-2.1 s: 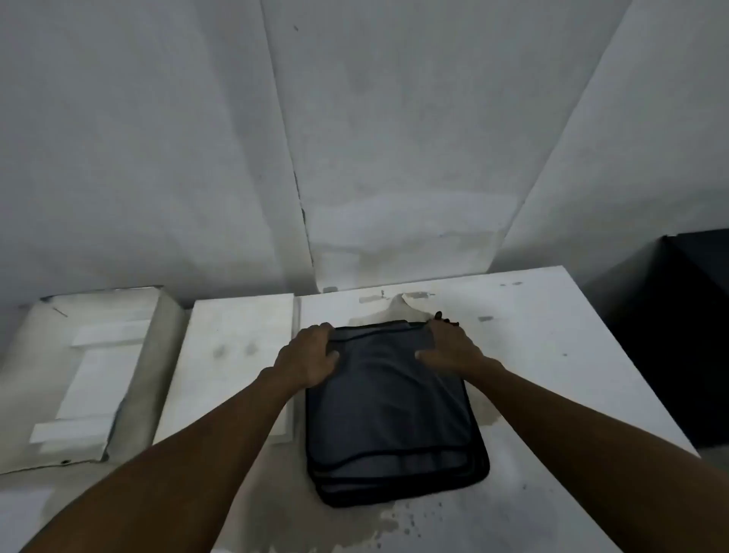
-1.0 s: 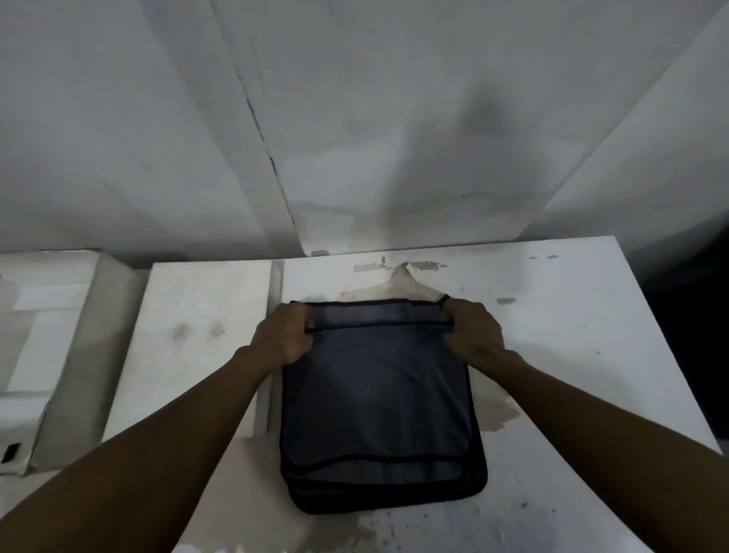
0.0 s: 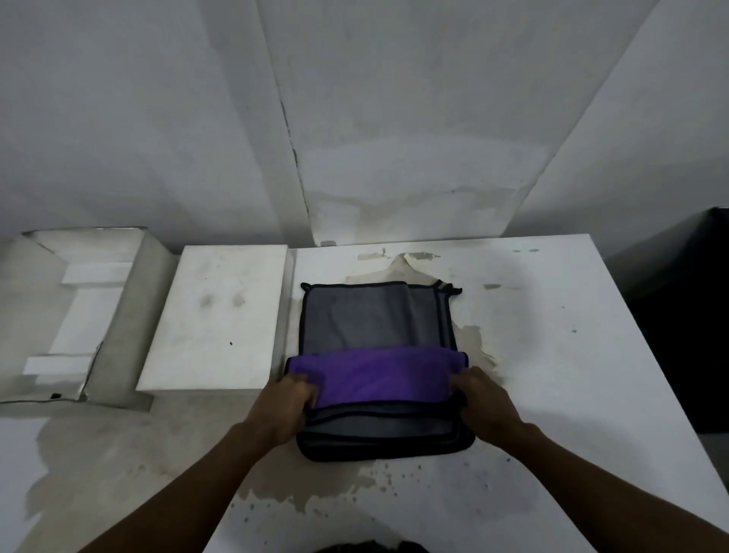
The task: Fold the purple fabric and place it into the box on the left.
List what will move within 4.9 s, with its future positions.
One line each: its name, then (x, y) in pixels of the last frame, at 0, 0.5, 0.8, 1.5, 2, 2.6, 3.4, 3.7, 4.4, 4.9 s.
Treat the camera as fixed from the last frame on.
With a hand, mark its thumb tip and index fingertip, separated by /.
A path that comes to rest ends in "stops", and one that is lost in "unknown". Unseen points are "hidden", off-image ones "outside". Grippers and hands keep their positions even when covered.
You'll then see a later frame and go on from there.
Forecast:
left hand: (297, 412)/(308, 408) (298, 363)/(305, 358) (297, 359)/(304, 349) (299, 362)/(303, 344) (327, 392)/(333, 377) (303, 433)/(314, 417) (344, 422)/(344, 414) (347, 399)/(345, 395) (318, 437)/(334, 402) (307, 361)/(311, 350)
right hand: (459, 396)/(451, 398) (474, 377)/(461, 365) (452, 363)/(457, 358) (460, 358)/(472, 352) (454, 398)/(470, 403) (454, 418)/(468, 418) (412, 424)/(417, 398) (425, 412)/(420, 393) (447, 434)/(435, 397) (454, 369)/(456, 366)

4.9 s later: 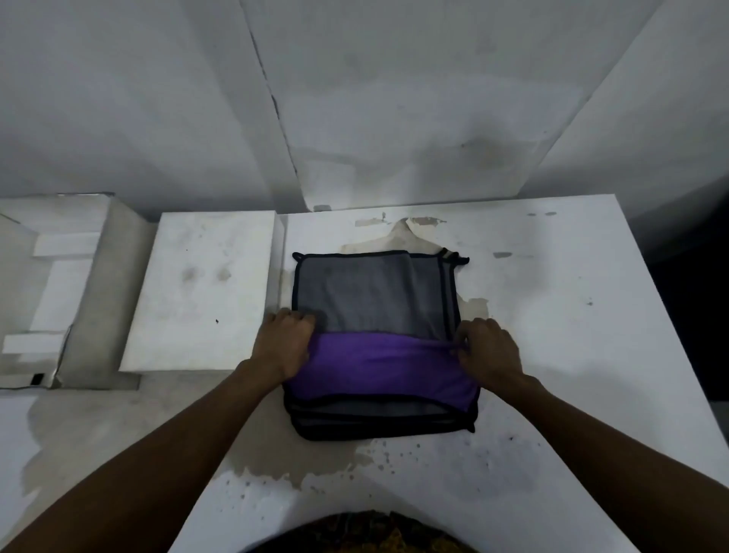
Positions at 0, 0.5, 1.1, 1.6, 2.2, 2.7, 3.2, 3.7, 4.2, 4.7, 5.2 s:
purple and gray cloth with black trim: (382, 365) (388, 360) (375, 359) (375, 358) (335, 348) (292, 348) (246, 327) (231, 350) (243, 361) (234, 342) (192, 395)
left hand: (300, 339)/(305, 326) (337, 342)/(329, 337) (363, 371)/(356, 367) (342, 342)/(334, 333) (304, 300)/(297, 287) (256, 311)/(245, 285) (202, 296)/(200, 239) (180, 350)/(204, 269) (168, 296)/(165, 291) (10, 123)/(186, 203) (116, 297)/(162, 277)
right hand: (458, 347)/(461, 343) (435, 342)/(441, 332) (385, 348)/(394, 349) (393, 340)/(408, 345) (380, 320)/(393, 293) (356, 311)/(357, 285) (297, 365)/(314, 267) (294, 356)/(308, 295) (317, 318)/(314, 296) (312, 205)/(272, 182) (196, 403)/(189, 290)

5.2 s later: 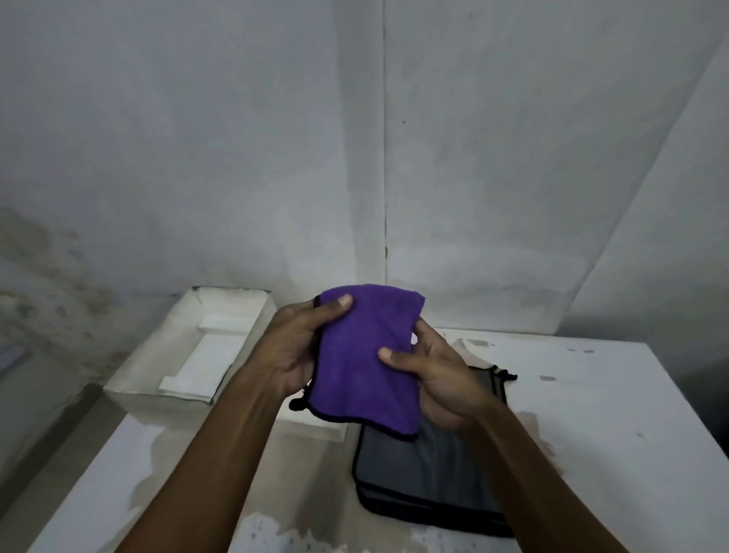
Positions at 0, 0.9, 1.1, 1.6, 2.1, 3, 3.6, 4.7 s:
purple and gray cloth with black trim: (364, 359) (201, 356) (176, 359) (173, 339) (181, 326) (225, 350) (218, 346) (207, 347)
left hand: (355, 302)/(363, 304) (156, 335)/(169, 334) (137, 335)/(145, 331) (142, 344)/(152, 304) (151, 313)/(155, 310) (202, 346)/(195, 327) (199, 357)/(206, 349) (197, 328)/(209, 317)
right hand: (375, 354)/(371, 312) (190, 348)/(204, 315) (173, 346)/(200, 305) (155, 341)/(175, 308) (170, 314)/(180, 305) (220, 355)/(241, 343) (213, 353)/(233, 339) (227, 334)/(230, 327)

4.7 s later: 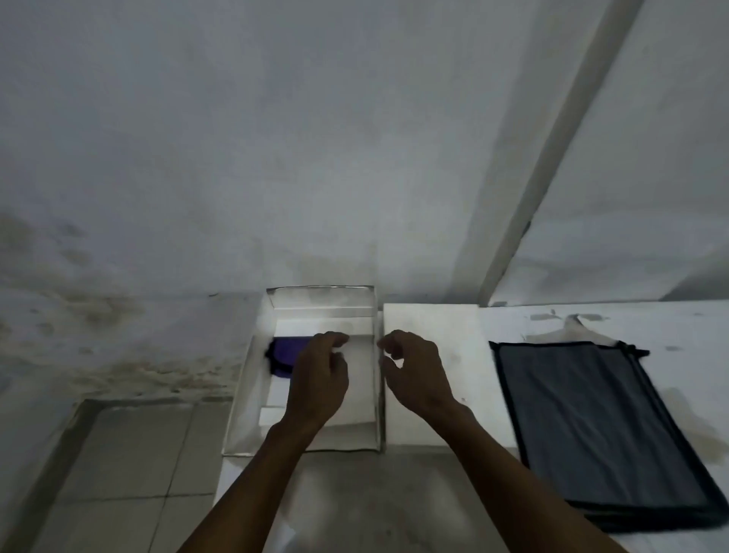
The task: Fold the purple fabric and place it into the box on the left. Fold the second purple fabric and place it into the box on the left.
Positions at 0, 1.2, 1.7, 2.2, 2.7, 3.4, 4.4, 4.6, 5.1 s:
purple and gray cloth with black trim: (592, 422) (592, 422) (575, 434) (580, 440) (587, 434) (606, 442) (592, 463) (599, 463) (591, 467)
left hand: (338, 353)/(346, 335) (573, 390)/(573, 384) (544, 355)/(538, 338) (555, 363)/(553, 331) (544, 352)/(537, 348) (538, 392)/(558, 388) (544, 538)/(562, 514) (548, 472)/(553, 469) (537, 420)/(533, 407)
right hand: (381, 357)/(379, 346) (664, 405)/(662, 402) (620, 357)/(605, 340) (625, 356)/(617, 351) (653, 362)/(646, 349) (721, 397)/(709, 388) outside/(720, 507) outside (680, 428)/(683, 433)

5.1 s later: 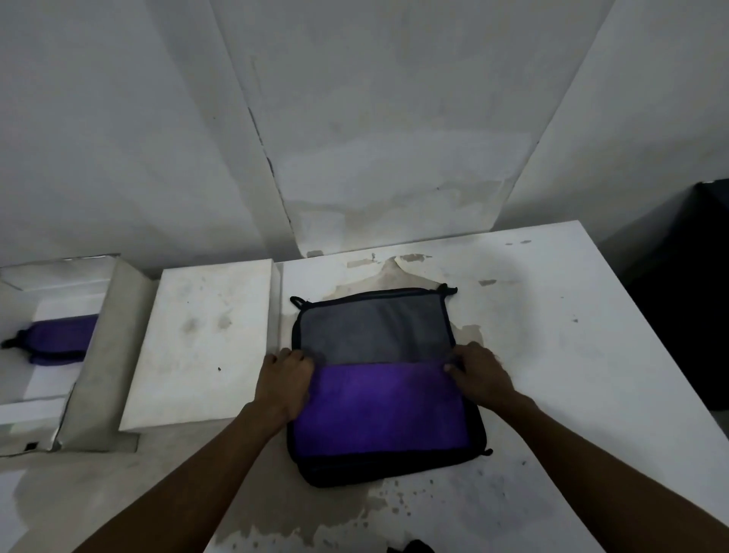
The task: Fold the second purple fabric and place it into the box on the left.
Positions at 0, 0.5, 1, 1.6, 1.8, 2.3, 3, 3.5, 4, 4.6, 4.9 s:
purple and gray cloth with black trim: (382, 410) (383, 409) (383, 406) (384, 405) (383, 405) (388, 400) (390, 381) (376, 363) (311, 387) (34, 467) outside
left hand: (296, 379)/(305, 364) (297, 380)/(302, 362) (297, 380)/(302, 370) (320, 400)/(314, 386) (319, 403)/(309, 398) (365, 363)/(362, 366) (389, 316)/(397, 355) (329, 333)/(333, 330) (275, 385)/(285, 355) outside outside
right hand: (445, 366)/(449, 370) (442, 376)/(454, 368) (443, 377)/(454, 367) (445, 400)/(451, 381) (445, 396)/(448, 385) (401, 376)/(401, 361) (375, 367)/(388, 337) (391, 361)/(383, 335) (353, 377)/(347, 345) (105, 449)/(111, 375) (7, 491)/outside

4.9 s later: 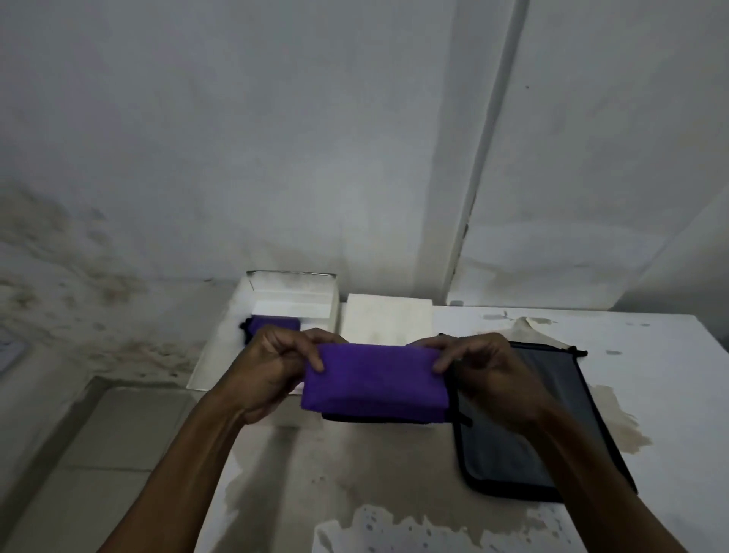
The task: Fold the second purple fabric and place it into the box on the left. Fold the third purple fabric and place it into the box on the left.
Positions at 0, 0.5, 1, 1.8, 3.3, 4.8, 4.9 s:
purple and gray cloth with black trim: (377, 382) (323, 380) (265, 369) (268, 356) (318, 337) stops
left hand: (312, 377)/(323, 377) (243, 390)/(274, 392) (208, 344)/(219, 351) (281, 345)/(288, 341) (305, 345)/(306, 333) (421, 370)/(433, 372) (440, 379)/(451, 380)
right hand: (437, 369)/(433, 373) (390, 341)/(378, 354) (314, 353)/(308, 333) (283, 323)/(282, 300) (326, 318)/(332, 301) (465, 425)/(461, 415) (488, 430)/(486, 422)

